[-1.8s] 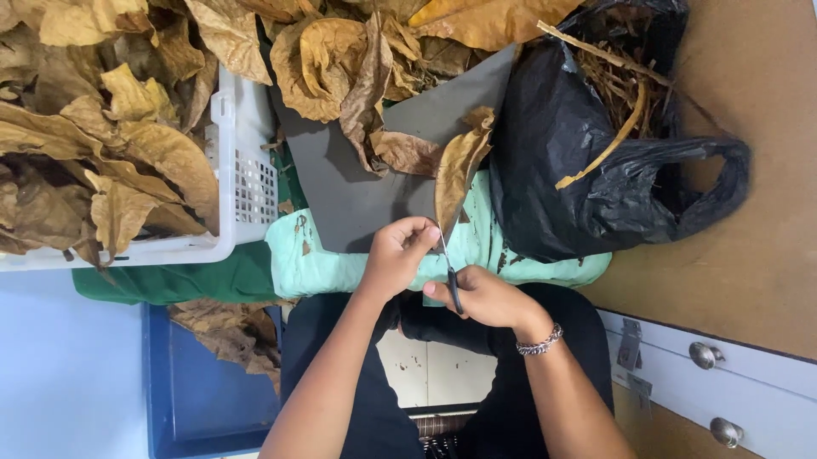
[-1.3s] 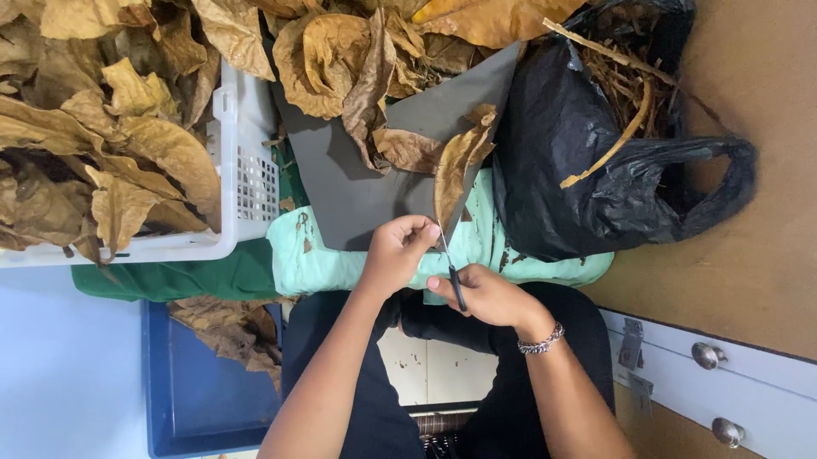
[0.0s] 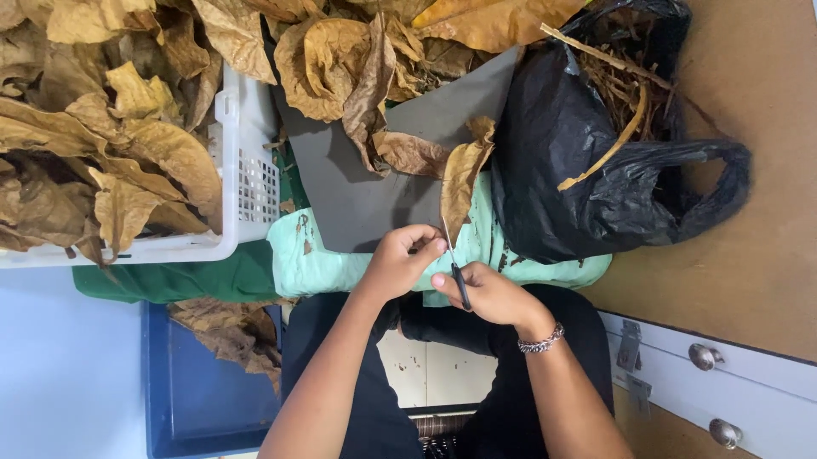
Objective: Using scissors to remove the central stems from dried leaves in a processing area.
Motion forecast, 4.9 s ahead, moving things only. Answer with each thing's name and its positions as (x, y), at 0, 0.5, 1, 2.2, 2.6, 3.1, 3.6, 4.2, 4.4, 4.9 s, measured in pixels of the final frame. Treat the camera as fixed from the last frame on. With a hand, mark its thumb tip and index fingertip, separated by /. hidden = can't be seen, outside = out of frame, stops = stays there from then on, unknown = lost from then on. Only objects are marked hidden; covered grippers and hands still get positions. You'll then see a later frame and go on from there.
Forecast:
narrow dried leaf with stem: (462, 179) (463, 181) (457, 182) (463, 192) (466, 191) (465, 193) stops
left hand: (442, 241)/(444, 248) (446, 245)/(448, 249) (439, 231)/(440, 232) (442, 235)/(441, 242) (444, 237)/(444, 242) (448, 238)/(446, 238) (443, 231)/(440, 238) (449, 238)/(442, 247) (447, 237)/(442, 245) (439, 227)/(437, 231)

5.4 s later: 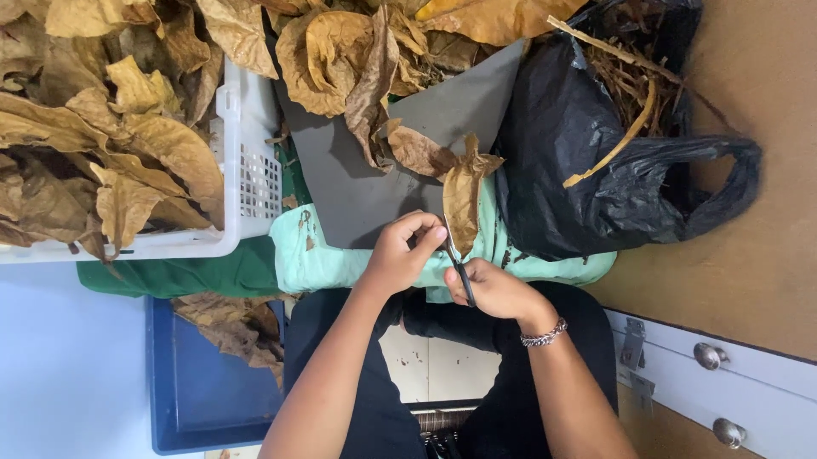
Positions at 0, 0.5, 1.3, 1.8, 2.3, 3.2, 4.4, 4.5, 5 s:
narrow dried leaf with stem: (462, 198) (466, 198) (468, 200) (472, 204) (476, 202) (467, 212) stops
left hand: (444, 229)/(443, 239) (446, 229)/(443, 241) (449, 232)/(445, 243) (451, 237)/(446, 247) (454, 242)/(449, 249) (447, 229)/(446, 240) stops
right hand: (436, 266)/(471, 303) (441, 261)/(468, 303) (443, 253)/(465, 300) (445, 252)/(467, 300) (445, 251)/(466, 300) (446, 257)/(473, 305) stops

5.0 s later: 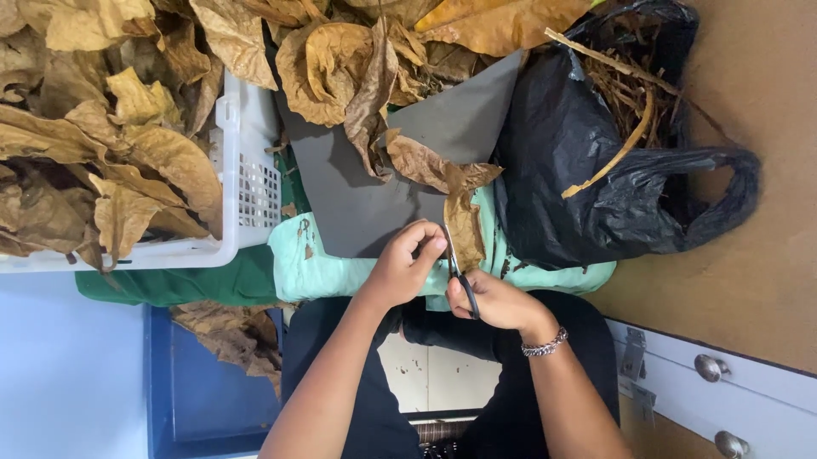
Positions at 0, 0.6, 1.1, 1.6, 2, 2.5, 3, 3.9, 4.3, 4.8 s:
left hand: (444, 237)/(442, 249) (444, 236)/(441, 247) (438, 227)/(438, 230) (440, 237)/(436, 246) (441, 240)/(437, 251) (446, 237)/(440, 246) (443, 242)/(443, 250) (446, 248)/(441, 259) (445, 238)/(441, 247) (444, 239)/(441, 250)

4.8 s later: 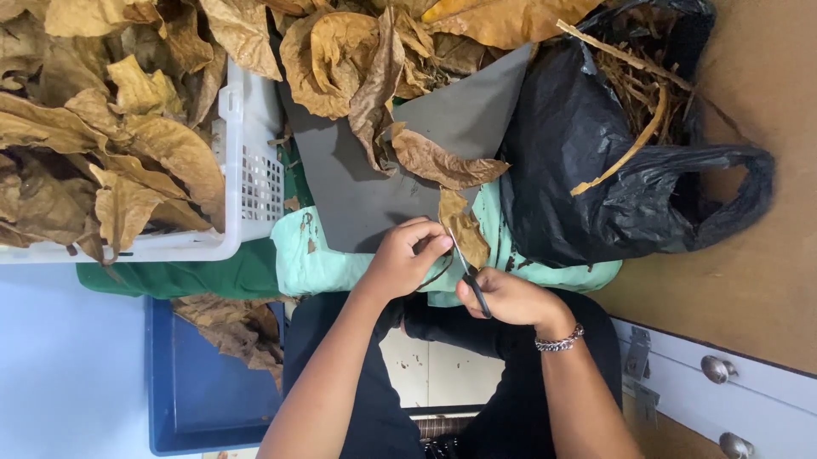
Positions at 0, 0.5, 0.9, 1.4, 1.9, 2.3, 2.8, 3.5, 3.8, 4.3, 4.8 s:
left hand: (449, 235)/(446, 247) (451, 242)/(441, 257) (447, 229)/(446, 235) (441, 234)/(441, 247) (448, 240)/(440, 257) (445, 232)/(441, 231) (442, 237)/(441, 245) (441, 241)/(442, 247) (443, 243)/(439, 251) (442, 224)/(439, 235) (447, 234)/(445, 241)

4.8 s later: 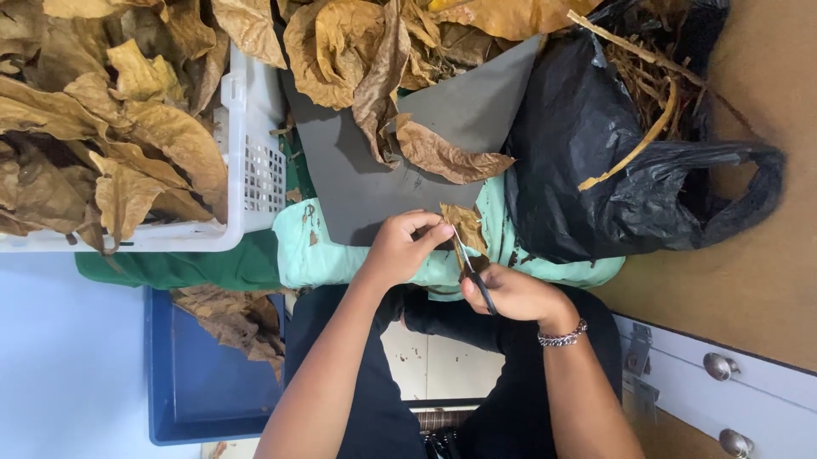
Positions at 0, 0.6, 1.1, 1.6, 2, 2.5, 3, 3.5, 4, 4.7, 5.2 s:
black-handled scissors: (471, 270) (472, 273) (472, 270) (470, 267) (473, 269) (473, 270) (569, 249) (529, 232) (524, 241) (467, 269) (467, 267)
narrow dried leaf with stem: (470, 233) (472, 236) (472, 237) (469, 226) (470, 232) (465, 231) (459, 247) (472, 255) (465, 239) (461, 232) (457, 234)
left hand: (452, 228)/(449, 236) (455, 229)/(451, 240) (458, 232)/(447, 246) (453, 228)/(444, 238) (451, 238)/(443, 249) (445, 220)/(435, 236) (452, 236)/(440, 245) (464, 241)/(464, 247) (455, 226)/(451, 234) (444, 212)/(450, 224) (441, 209)/(445, 220)
right hand: (449, 278)/(486, 313) (451, 287)/(489, 313) (448, 282)/(485, 308) (452, 277)/(490, 306) (454, 284)/(494, 308) (453, 283)/(494, 309) (537, 292)/(498, 288) (470, 236)/(479, 248) (480, 257)/(501, 279) (441, 285)/(477, 311) (444, 282)/(478, 311)

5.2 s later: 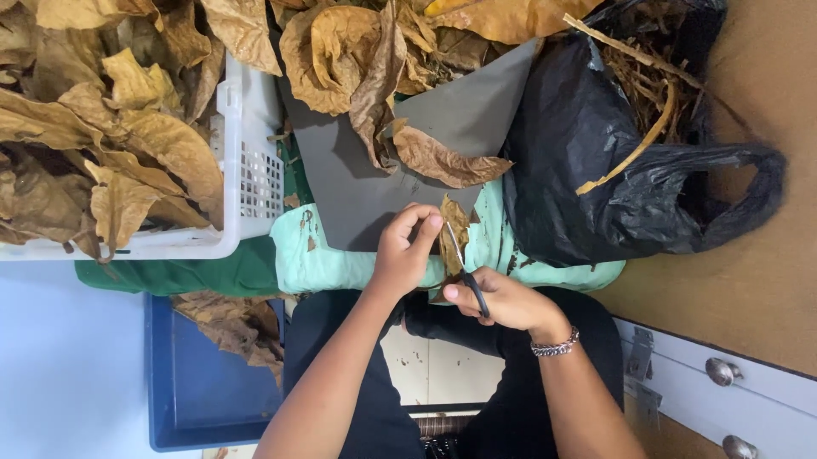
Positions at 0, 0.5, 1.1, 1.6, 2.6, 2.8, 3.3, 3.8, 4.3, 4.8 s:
narrow dried leaf with stem: (454, 238) (460, 244) (457, 239) (459, 243) (463, 244) (463, 244) (465, 244) (466, 256) (464, 254) (457, 256)
left hand: (438, 214)/(443, 224) (455, 226)/(456, 239) (443, 218)/(447, 228) (454, 228)/(452, 240) (444, 222)/(442, 240) (445, 226)/(442, 244) (444, 222)/(443, 232) (445, 228)/(446, 241) stops
right hand: (442, 287)/(477, 315) (444, 274)/(473, 309) (445, 274)/(474, 311) (447, 267)/(475, 306) (447, 279)/(486, 307) (446, 281)/(484, 310) (449, 279)/(484, 307) (450, 287)/(489, 313) (450, 276)/(487, 310) (449, 268)/(484, 304)

